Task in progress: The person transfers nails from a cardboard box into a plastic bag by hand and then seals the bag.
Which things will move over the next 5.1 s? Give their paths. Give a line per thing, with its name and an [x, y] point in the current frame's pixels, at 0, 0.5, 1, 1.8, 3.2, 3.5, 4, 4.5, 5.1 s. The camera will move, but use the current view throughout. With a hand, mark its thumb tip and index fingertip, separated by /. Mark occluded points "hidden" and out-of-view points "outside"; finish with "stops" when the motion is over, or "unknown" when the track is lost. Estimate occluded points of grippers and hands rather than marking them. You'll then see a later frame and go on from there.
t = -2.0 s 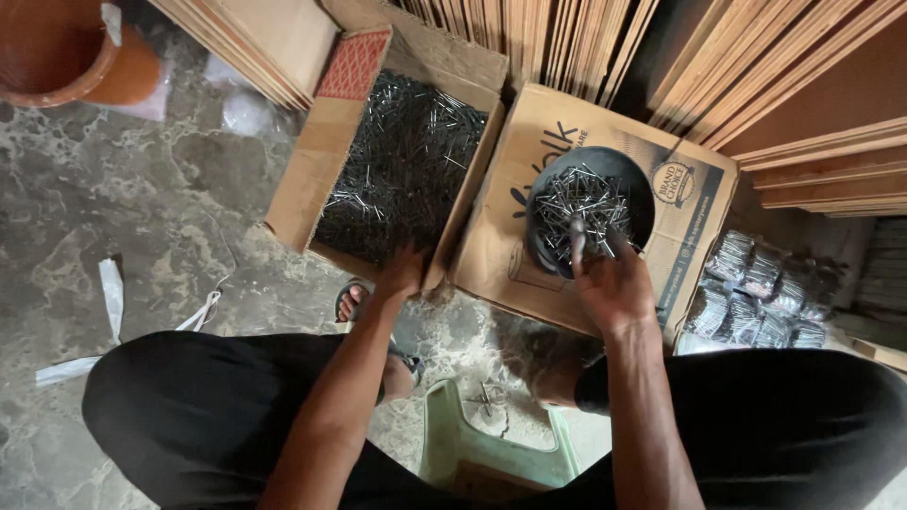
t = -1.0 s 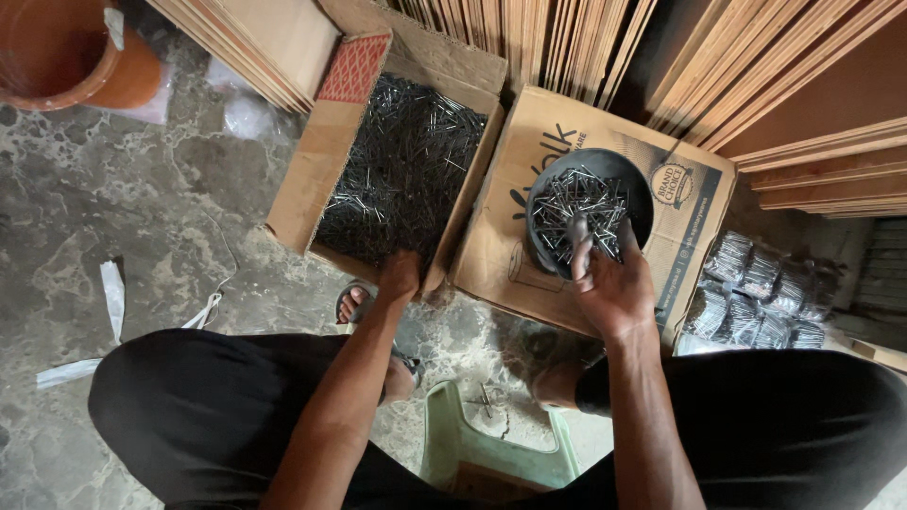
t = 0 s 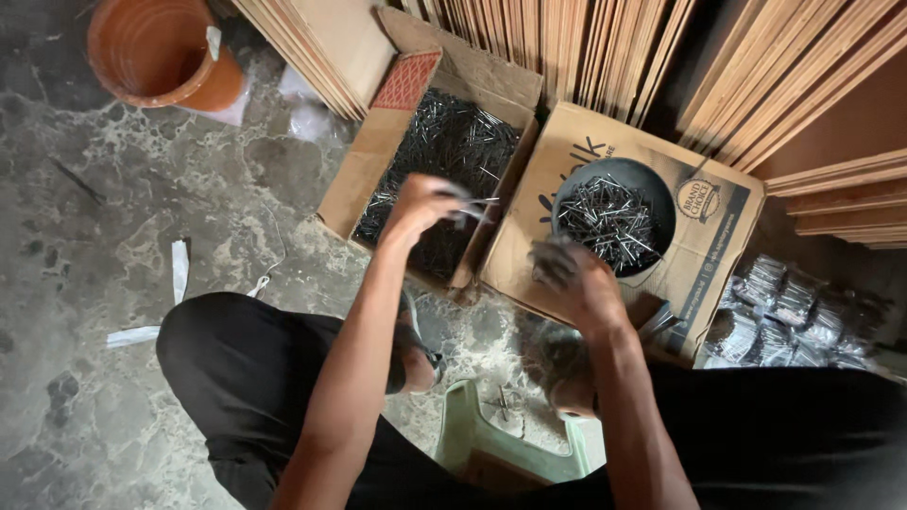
handful of steel nails: [472, 207] [588, 238] hidden hidden hidden hidden hidden hidden hidden
left hand: [467, 206]/[467, 194] [584, 240]/[593, 226] [456, 237]/[454, 227] [447, 265]/[446, 267] [595, 243]/[622, 213] [490, 200]/[489, 184] [445, 278]/[447, 266] [441, 275]/[440, 273] [439, 267]/[440, 273]
right hand: [575, 246]/[555, 241] [607, 235]/[585, 236] [607, 234]/[600, 229] [615, 228]/[597, 227] [615, 225]/[586, 224] [624, 232]/[614, 230] [620, 232]/[609, 232] [611, 221]/[593, 224] [573, 230]/[563, 231]

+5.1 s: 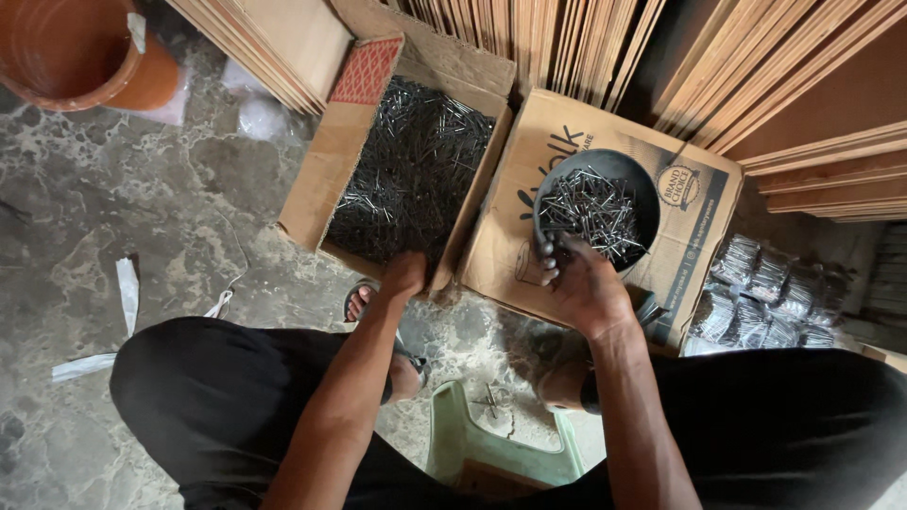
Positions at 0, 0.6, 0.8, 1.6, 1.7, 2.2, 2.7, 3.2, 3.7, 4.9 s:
handful of steel nails: hidden [472, 178] [565, 221] hidden hidden hidden hidden hidden hidden hidden
handful of steel nails: hidden hidden hidden hidden hidden hidden [404, 210] [584, 225] hidden hidden
left hand: [417, 267]/[419, 273] [491, 191]/[478, 164] [558, 239]/[563, 216] [413, 262]/[419, 240] [414, 262]/[421, 245] [414, 261]/[413, 264] [416, 223]/[414, 222] [578, 244]/[584, 229] [537, 183]/[536, 165] [430, 263]/[431, 261]
right hand: [564, 234]/[552, 235] [568, 229]/[544, 234] [587, 215]/[542, 214] [584, 224]/[564, 215] [576, 225]/[556, 215] [568, 227]/[550, 220] [562, 232]/[544, 222] [602, 215]/[562, 212] [628, 217]/[595, 213] [617, 219]/[587, 221]

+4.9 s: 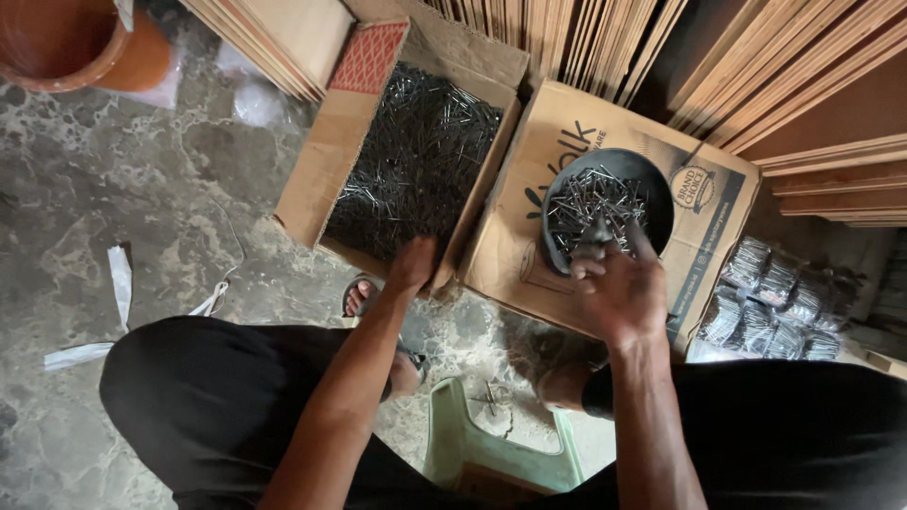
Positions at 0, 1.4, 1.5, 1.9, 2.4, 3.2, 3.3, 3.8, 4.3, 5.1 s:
handful of steel nails: hidden hidden hidden hidden hidden [433, 198] [463, 177] [615, 247] hidden hidden
left hand: [431, 253]/[432, 251] [592, 247]/[630, 239] [599, 244]/[632, 222] [446, 214]/[458, 193] [439, 246]/[445, 235] [447, 203]/[449, 197] [490, 184]/[485, 175] [619, 269]/[647, 223] [446, 219]/[448, 196] [428, 242]/[426, 238]
right hand: [632, 221]/[600, 221] [609, 229]/[582, 236] [612, 226]/[591, 228] [638, 215]/[614, 211] [611, 217]/[594, 213] [596, 230]/[580, 222] [595, 231]/[577, 221] [625, 219]/[604, 215] [631, 225]/[624, 213] [610, 230]/[600, 223]

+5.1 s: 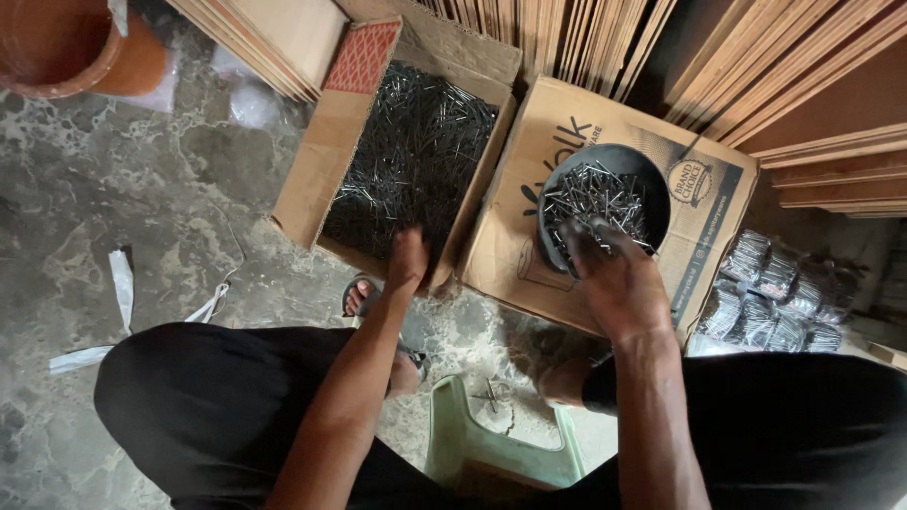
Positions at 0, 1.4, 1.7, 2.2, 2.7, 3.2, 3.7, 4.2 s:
left hand: [426, 243]/[424, 239] [529, 196]/[541, 158] [429, 246]/[431, 229] [424, 255]/[430, 247] [421, 255]/[423, 261] [412, 236]/[414, 237] [530, 205]/[532, 188] [605, 264]/[613, 234]
right hand: [602, 228]/[593, 221] [623, 229]/[609, 221] [615, 228]/[607, 226] [616, 227]/[605, 223] [623, 231]/[613, 226] [620, 231]/[606, 223] [610, 214]/[554, 222] [620, 236]/[608, 228]

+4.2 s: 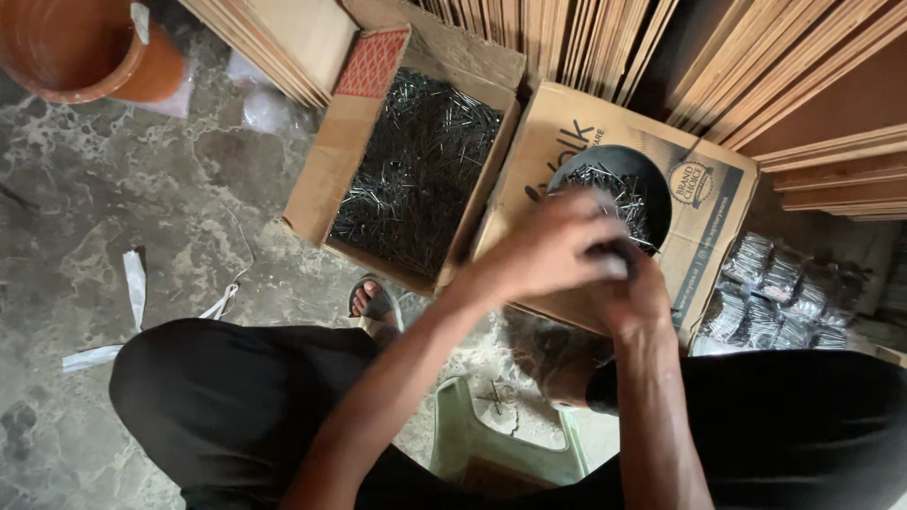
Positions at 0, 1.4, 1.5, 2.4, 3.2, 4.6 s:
left hand: [605, 260]/[614, 231] [427, 260]/[429, 267] [426, 258]/[428, 266] [572, 244]/[607, 231] [595, 238]/[616, 223] [434, 261]/[435, 270]
right hand: [621, 236]/[610, 228] [606, 219]/[590, 222] [605, 220]/[589, 222] [600, 204]/[557, 213] [629, 219]/[600, 226] [576, 231]/[563, 223]

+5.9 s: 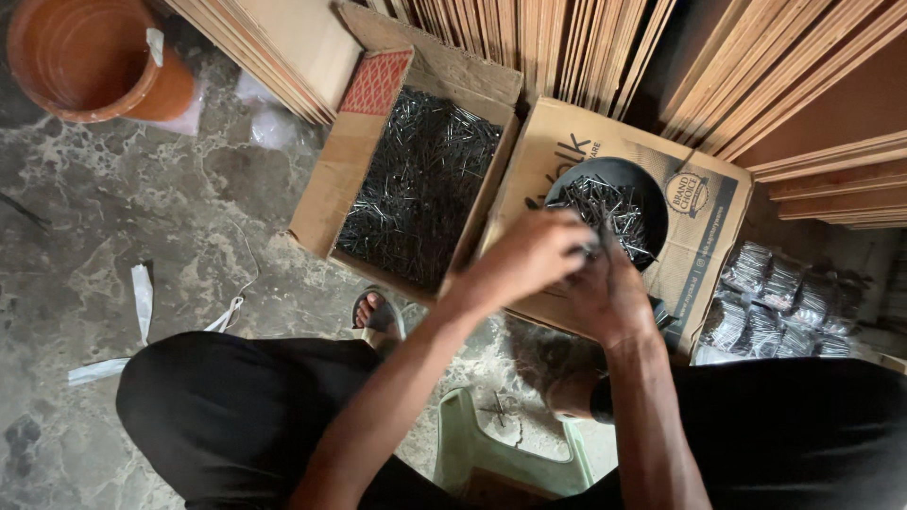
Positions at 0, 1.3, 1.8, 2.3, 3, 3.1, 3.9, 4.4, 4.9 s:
handful of steel nails: [591, 245] [678, 258] [654, 311] [646, 309] [640, 303] [632, 306] hidden hidden hidden
left hand: [573, 262]/[596, 240] [494, 195]/[497, 175] [494, 253]/[496, 231] [483, 249]/[485, 227] [419, 249]/[419, 241] [419, 252]/[419, 246] [427, 266]/[426, 270] [426, 266]/[429, 261] [413, 256]/[417, 262]
right hand: [600, 222]/[558, 225] [696, 245]/[681, 233] [664, 299]/[653, 289] [661, 298]/[650, 291] [652, 286]/[646, 286] [644, 284]/[639, 281] [575, 279]/[574, 265] [610, 288]/[609, 264] [600, 276]/[598, 257]

